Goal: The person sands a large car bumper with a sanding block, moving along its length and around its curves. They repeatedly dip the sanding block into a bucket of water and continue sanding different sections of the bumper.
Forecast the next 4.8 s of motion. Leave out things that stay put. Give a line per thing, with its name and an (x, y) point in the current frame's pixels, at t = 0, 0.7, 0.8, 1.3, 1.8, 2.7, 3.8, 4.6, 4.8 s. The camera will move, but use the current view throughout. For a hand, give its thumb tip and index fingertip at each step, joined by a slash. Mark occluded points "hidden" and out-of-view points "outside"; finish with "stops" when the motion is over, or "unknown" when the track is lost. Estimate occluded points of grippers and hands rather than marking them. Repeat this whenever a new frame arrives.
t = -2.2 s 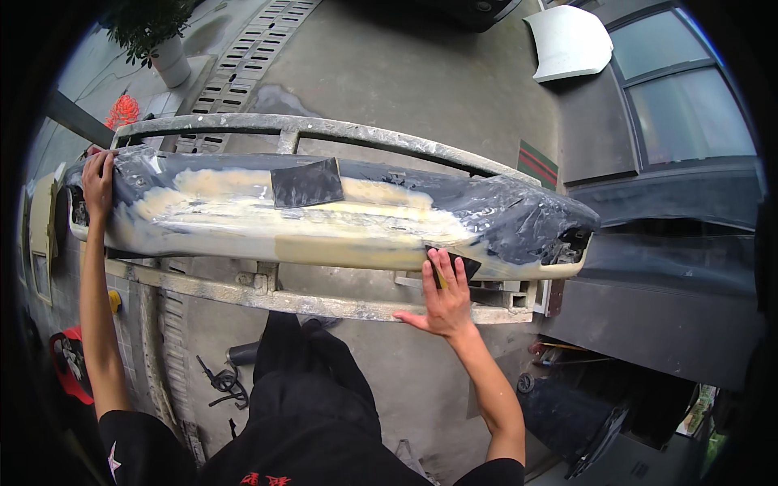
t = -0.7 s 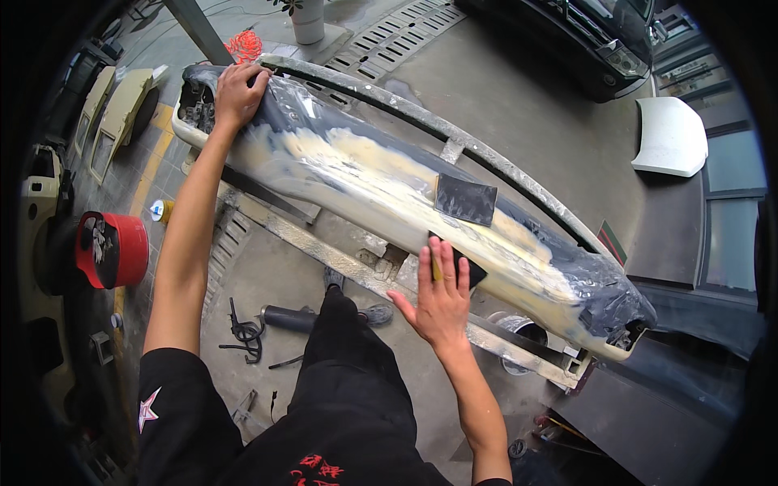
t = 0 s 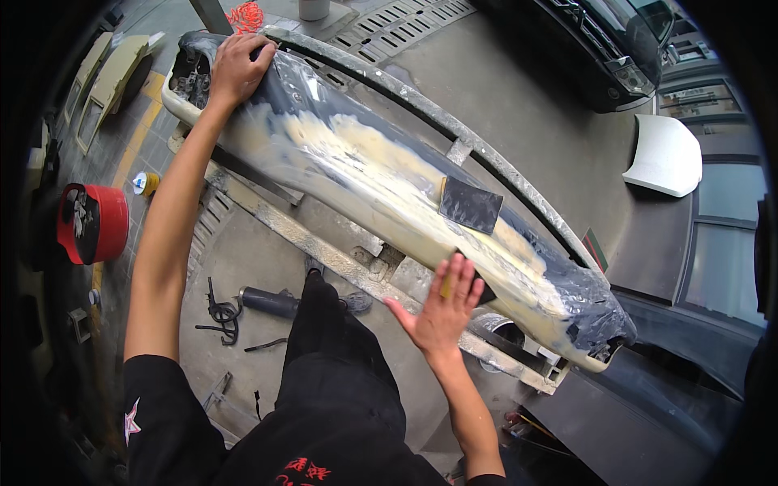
yellow sanding block with black sandpaper: (464, 281) (459, 267) (439, 261) (389, 235) (328, 191) (309, 184) (321, 198) (338, 200) (335, 199)
left hand: (271, 47)/(270, 44) (274, 48)/(273, 46) (280, 48)/(277, 46) (283, 48)/(280, 46) (286, 50)/(285, 50) (292, 54)/(289, 54) stops
right hand: (386, 299)/(446, 258) (391, 282)/(434, 246) (366, 280)/(414, 241) (322, 256)/(367, 209) (276, 229)/(309, 176) (261, 230)/(283, 169) (277, 237)/(295, 182) (283, 232)/(315, 182) (276, 215)/(321, 173)

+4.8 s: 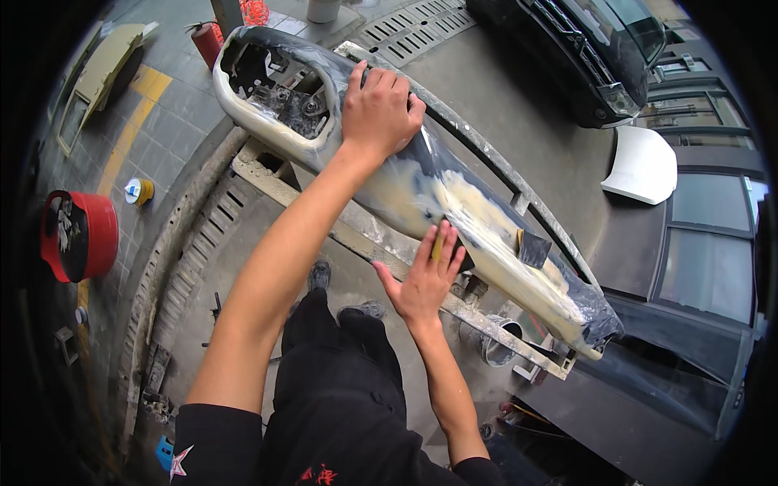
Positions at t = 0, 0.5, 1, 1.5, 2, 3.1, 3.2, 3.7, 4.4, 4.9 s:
yellow sanding block with black sandpaper: (446, 247) (438, 222) (470, 262) (447, 247) (431, 234) (483, 265) (522, 277) (482, 274) (482, 279) (419, 233)
right hand: (378, 256)/(432, 222) (372, 246)/(418, 205) (410, 272)/(454, 245) (380, 268)/(430, 228) (374, 273)/(407, 222) (468, 275)/(470, 255) (504, 287)/(505, 270) (428, 292)/(461, 262) (435, 281)/(460, 258) (372, 261)/(412, 225)

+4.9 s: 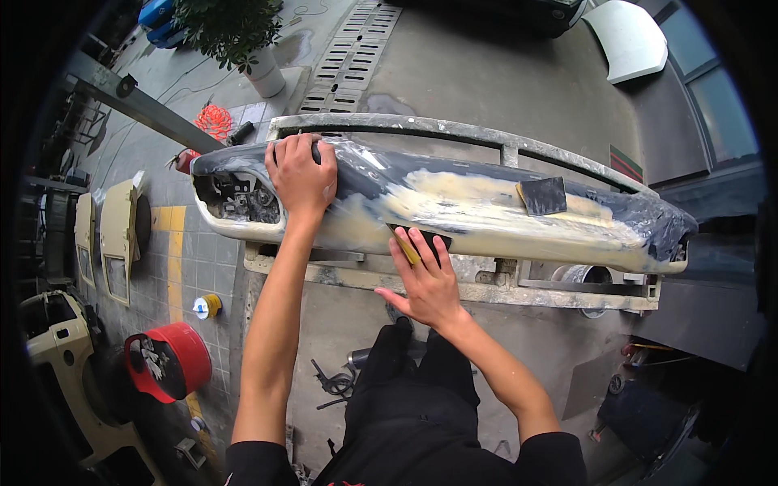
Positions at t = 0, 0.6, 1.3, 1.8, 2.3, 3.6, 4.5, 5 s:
yellow sanding block with black sandpaper: (417, 244) (456, 255) (460, 254) (408, 238) (456, 247) (402, 247) (414, 240) (460, 250)
right hand: (389, 289)/(404, 242) (404, 292)/(428, 245) (405, 289)/(429, 241) (377, 290)/(397, 236) (408, 290)/(431, 240) (379, 296)/(391, 245) (395, 291)/(401, 242) (413, 288)/(433, 241)

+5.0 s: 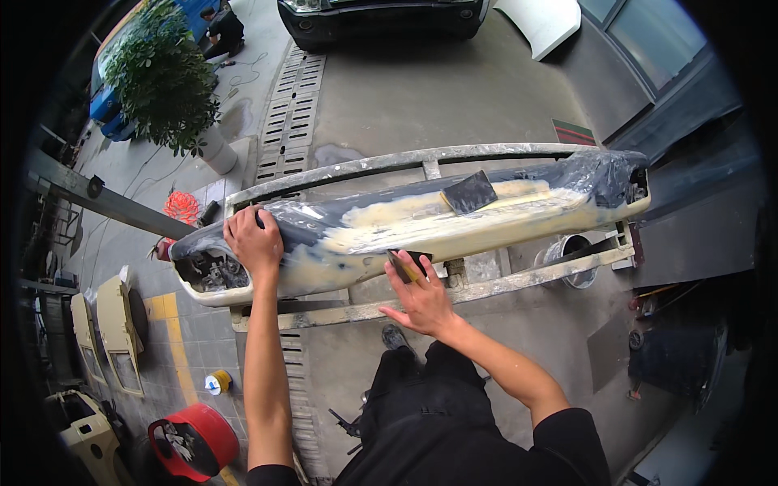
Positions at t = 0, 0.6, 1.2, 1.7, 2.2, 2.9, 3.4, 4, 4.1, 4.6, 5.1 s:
yellow sanding block with black sandpaper: (408, 265) (340, 288) (398, 270) (356, 270) (416, 259) (548, 221) (340, 278) (346, 273) (381, 260) (422, 269) (350, 280)
left hand: (262, 211)/(258, 207) (264, 209)/(261, 205) (262, 209)/(259, 205) (262, 208)/(259, 205) (256, 211)/(254, 207) (255, 210)/(253, 206) (285, 213)/(279, 201) stops
right hand: (378, 310)/(380, 264) (355, 334)/(344, 287) (368, 319)/(371, 274) (348, 325)/(353, 271) (385, 310)/(394, 260) (485, 233)/(535, 210) (278, 288)/(330, 261) (306, 255)/(359, 256) (329, 246)/(384, 249) (361, 234)/(413, 255) (298, 253)/(366, 264)

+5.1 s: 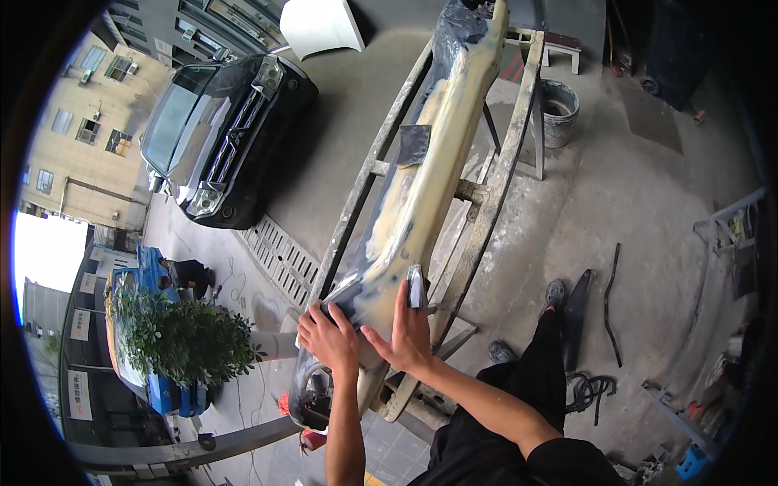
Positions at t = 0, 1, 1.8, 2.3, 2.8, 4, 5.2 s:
yellow sanding block with black sandpaper: (417, 288) (420, 266) (430, 283) (439, 228) (408, 276) (430, 208) (429, 226)
right hand: (364, 313)/(412, 265) (368, 298)/(413, 251) (370, 307)/(419, 263) (371, 274)/(421, 230) (358, 307)/(400, 250) (380, 253)/(417, 197) (383, 265)/(424, 206)

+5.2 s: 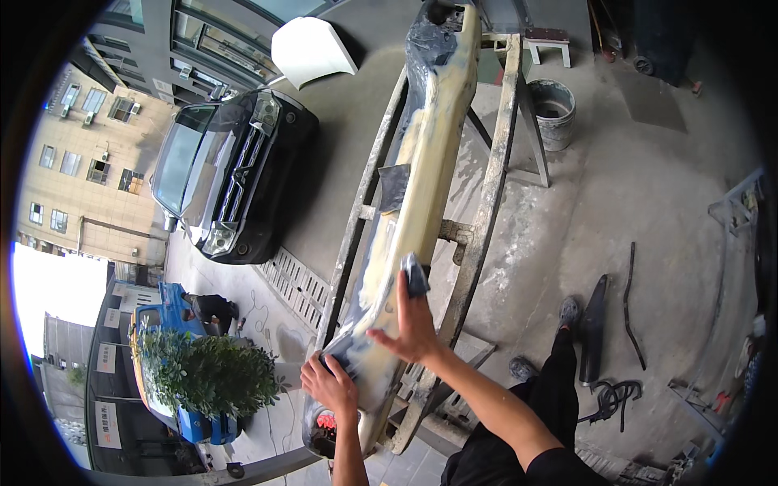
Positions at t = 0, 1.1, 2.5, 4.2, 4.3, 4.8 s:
yellow sanding block with black sandpaper: (415, 276) (427, 289) (425, 317) (423, 237) (401, 313) (412, 277)
right hand: (371, 319)/(408, 255) (375, 311)/(422, 269) (379, 325)/(423, 292) (364, 282)/(411, 229) (358, 348)/(394, 290) (367, 327)/(401, 264)

